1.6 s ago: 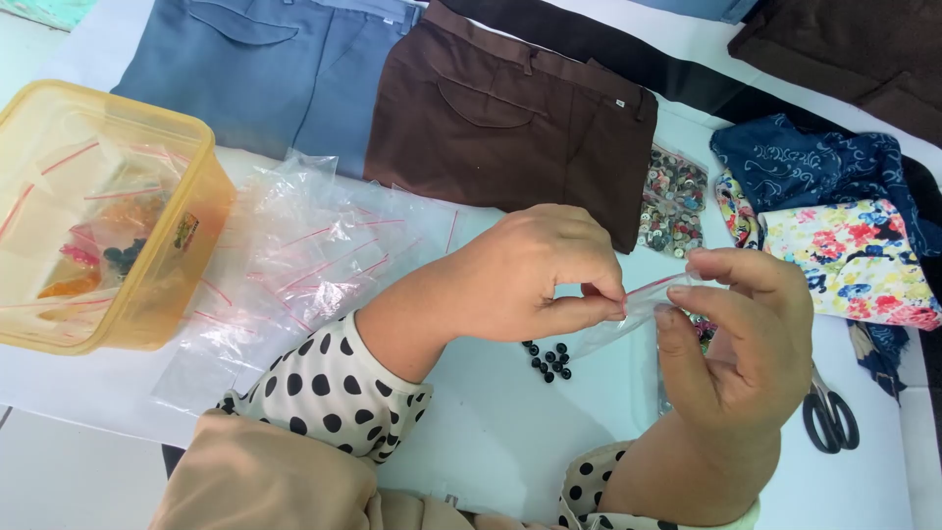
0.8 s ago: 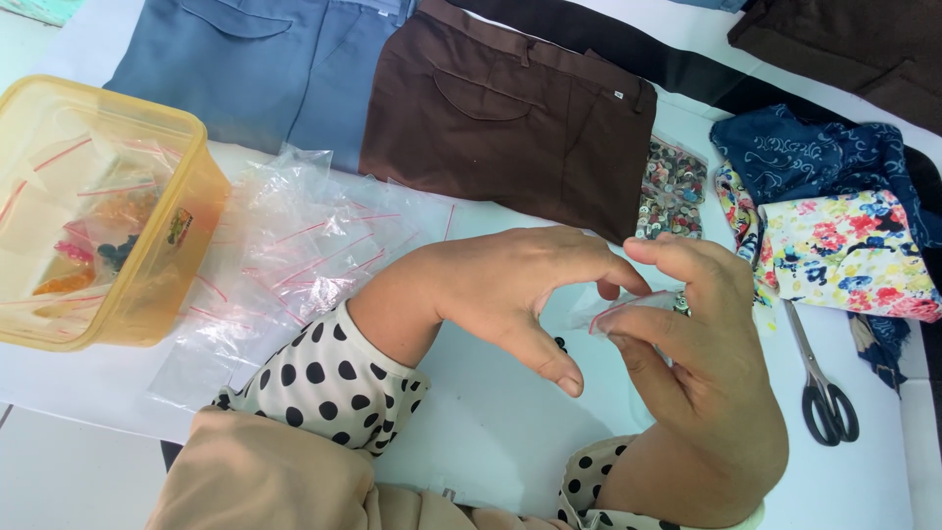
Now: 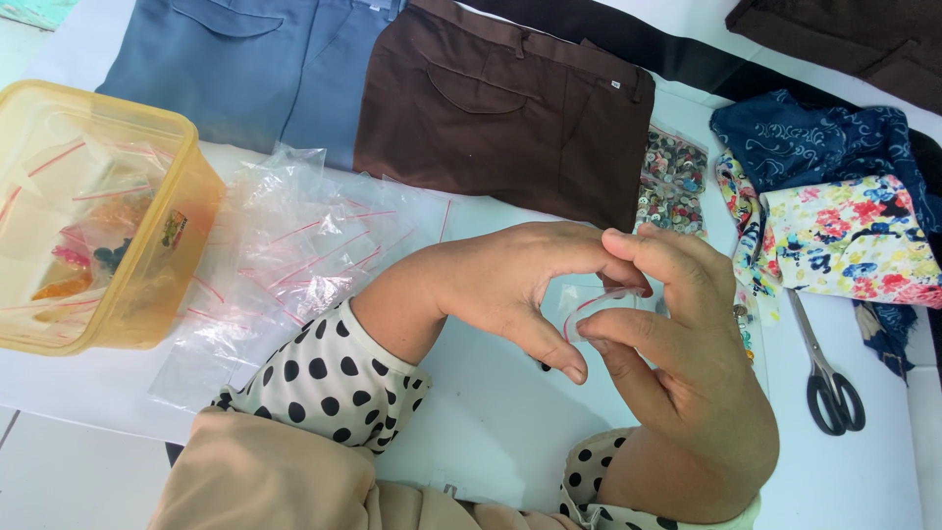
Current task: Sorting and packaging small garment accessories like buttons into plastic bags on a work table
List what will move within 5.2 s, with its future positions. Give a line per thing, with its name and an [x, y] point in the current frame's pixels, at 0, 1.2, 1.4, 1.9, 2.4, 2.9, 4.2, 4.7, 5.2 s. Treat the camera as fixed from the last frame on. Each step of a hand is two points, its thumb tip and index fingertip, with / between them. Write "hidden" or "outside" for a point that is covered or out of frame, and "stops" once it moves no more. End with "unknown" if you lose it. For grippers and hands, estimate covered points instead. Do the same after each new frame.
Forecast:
small clear zip bag with red seal: [606, 314] [599, 310] [584, 313] [582, 306] [576, 281] [577, 284] [541, 263] [563, 280] [528, 251]
pinch of black buttons: hidden hidden hidden hidden [675, 318] [628, 297] hidden hidden hidden
left hand: [581, 381]/[625, 300] [589, 367]/[614, 292] [572, 357]/[586, 287] [562, 348]/[583, 284] [565, 341]/[587, 259] [563, 341]/[584, 269] [527, 308]/[540, 249] [544, 332]/[572, 264] [528, 315]/[534, 226]
right hand: [606, 321]/[583, 332] [680, 343]/[692, 323] [606, 347]/[597, 336] [570, 344]/[567, 346] [670, 322]/[697, 328] [629, 301]/[647, 293] [560, 367]/[568, 336] [619, 301]/[650, 306] [595, 315]/[603, 304]

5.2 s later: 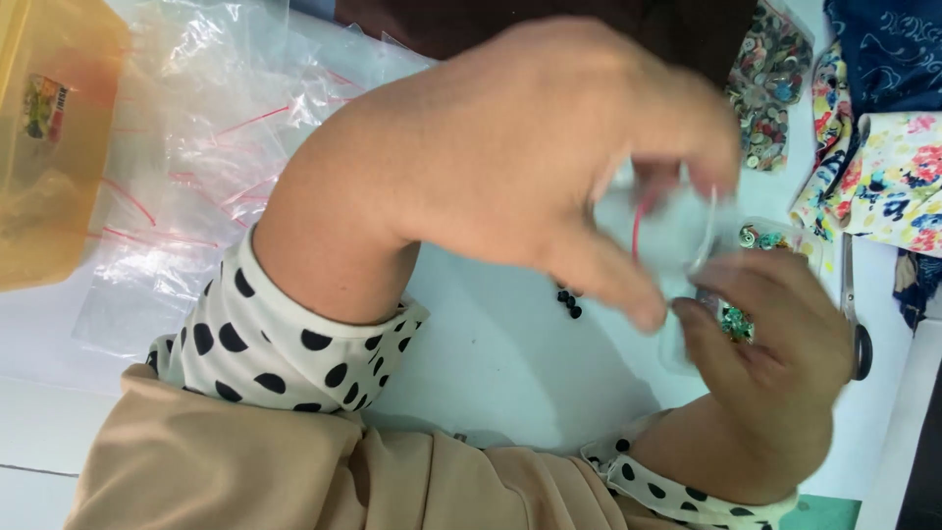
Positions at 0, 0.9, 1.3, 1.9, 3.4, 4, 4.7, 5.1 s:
small clear zip bag with red seal: [677, 236] [661, 202] [667, 247] [668, 287] [673, 238] [649, 157] [659, 186] [670, 158]
pair of black buttons: hidden hidden hidden hidden [556, 272] [556, 272] [919, 301] hidden
left hand: [655, 334]/[704, 197] [633, 275]/[671, 179] [637, 315]/[677, 229] [636, 375]/[692, 279] [639, 307]/[684, 211] [630, 264]/[668, 161] [636, 267]/[681, 170] [655, 230]/[685, 140]
right hand: [685, 288]/[700, 275] [644, 293]/[644, 289] [694, 257]/[711, 245] [554, 317]/[559, 295] [739, 275]/[770, 277] [558, 291]/[563, 247] [861, 276]/[899, 291] [751, 234]/[769, 224]

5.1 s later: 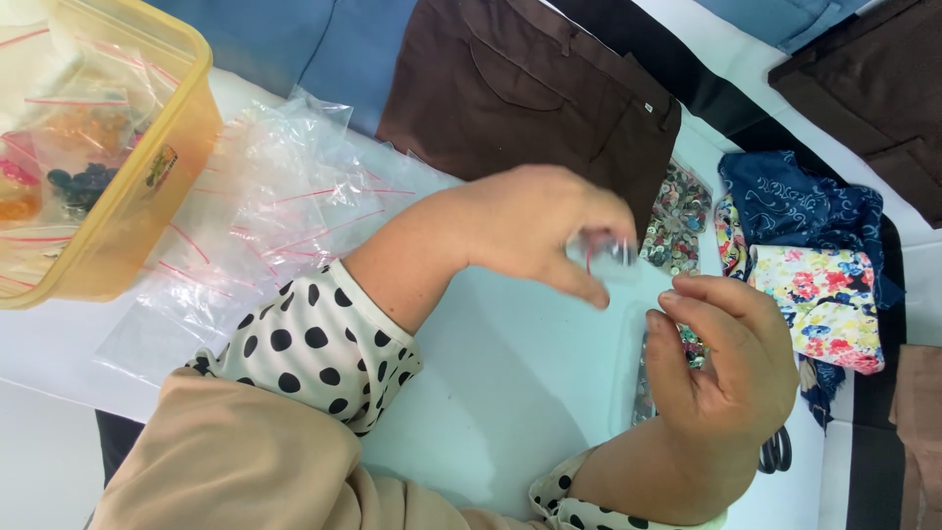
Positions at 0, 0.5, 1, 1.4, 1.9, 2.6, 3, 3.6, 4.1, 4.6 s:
small clear zip bag with red seal: [608, 255] [657, 299] [644, 290] [679, 234] [654, 250] [685, 250] [675, 265] [663, 280] [515, 350] outside
left hand: [600, 300]/[617, 245] [640, 349]/[702, 273] [659, 322]/[713, 267] [664, 298]/[668, 253] [671, 275]/[693, 229] [643, 280]/[678, 236] [670, 266]/[678, 257] [670, 252]/[670, 274] [477, 365]/[491, 367] outside
right hand: [658, 304]/[669, 298] [655, 285]/[657, 268] [630, 304]/[609, 281] [666, 270]/[670, 260] [629, 280]/[676, 242] [656, 272]/[695, 242] [650, 276]/[680, 252] [695, 272]/[699, 262] [565, 330]/[562, 324] [12, 141]/[14, 141]

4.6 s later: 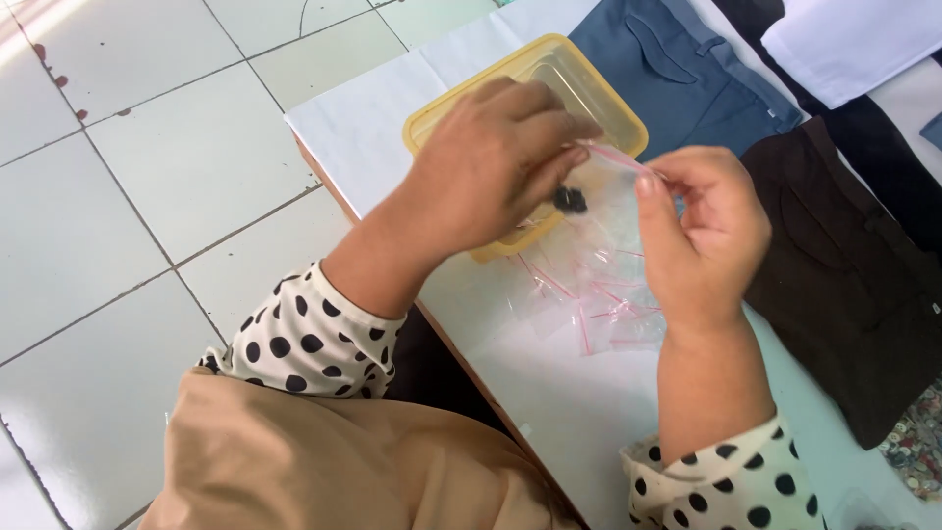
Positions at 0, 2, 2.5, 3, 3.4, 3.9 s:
right hand: [648, 175]/[651, 176] [767, 510]/[678, 454] outside/[675, 496] outside/[695, 483] outside outside

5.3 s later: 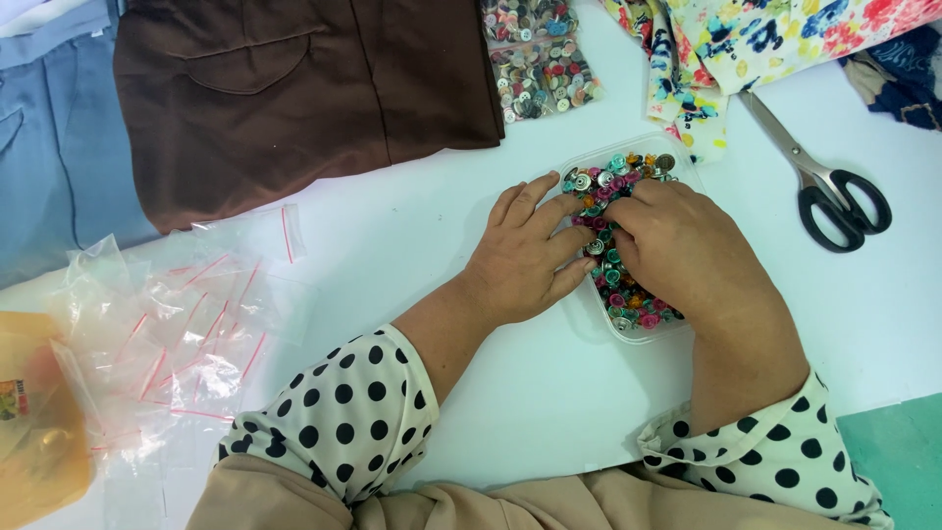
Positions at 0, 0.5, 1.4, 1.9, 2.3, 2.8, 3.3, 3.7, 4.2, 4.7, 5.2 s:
teal button: hidden hidden hidden hidden hidden hidden [410, 301] [430, 310] stops
left hand: [592, 260]/[588, 237] [519, 269]/[520, 258] [421, 336]/[418, 315] [519, 287]/[520, 270] [588, 232]/[587, 238] [579, 235]/[589, 236] [400, 306]/[395, 299] [420, 317]/[413, 308] [433, 311]/[427, 298] [604, 288]/[597, 269] [555, 275]/[557, 276]
right hand: [620, 228]/[622, 228] [522, 264]/[516, 260] [428, 336]/[429, 324] [652, 231]/[650, 215] [613, 269]/[598, 251] [626, 243]/[626, 229] [425, 356]/[425, 346] [425, 342]/[427, 331] [596, 260]/[593, 244] [626, 285]/[627, 271] [613, 270]/[615, 258]

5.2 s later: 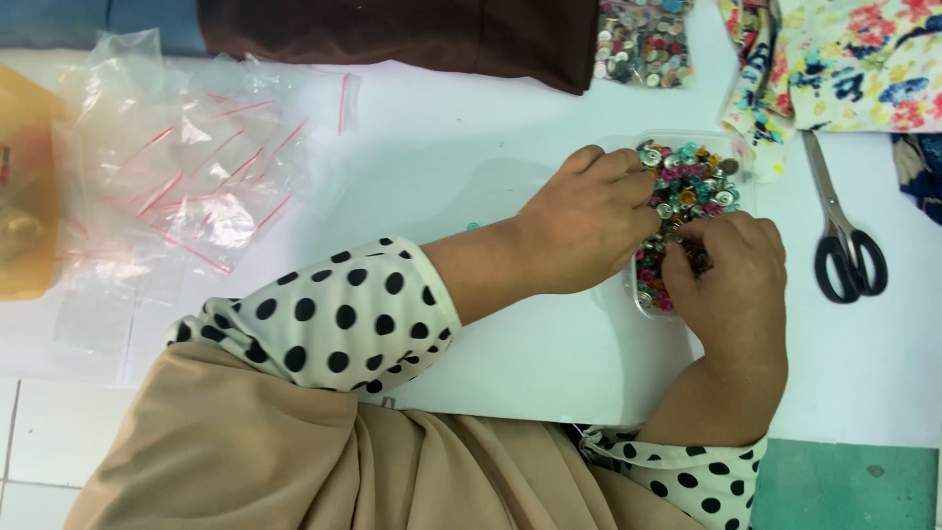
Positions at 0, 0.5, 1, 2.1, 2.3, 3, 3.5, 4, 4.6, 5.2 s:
left hand: [626, 230]/[627, 232] [447, 227]/[444, 215] [446, 236]/[443, 216] [644, 187]/[644, 182] [637, 182]/[639, 182] [440, 217]/[441, 210] [443, 213]/[442, 210] [439, 203]/[445, 203] [429, 208]/[446, 212] [422, 206]/[442, 213]
right hand: [676, 245]/[683, 235] [477, 214]/[478, 209] [483, 211]/[483, 198] [666, 183]/[674, 192] [666, 184]/[676, 196] [483, 229]/[485, 226] [488, 229]/[485, 220] [493, 229]/[484, 220] [492, 228]/[477, 217] [494, 223]/[474, 216]

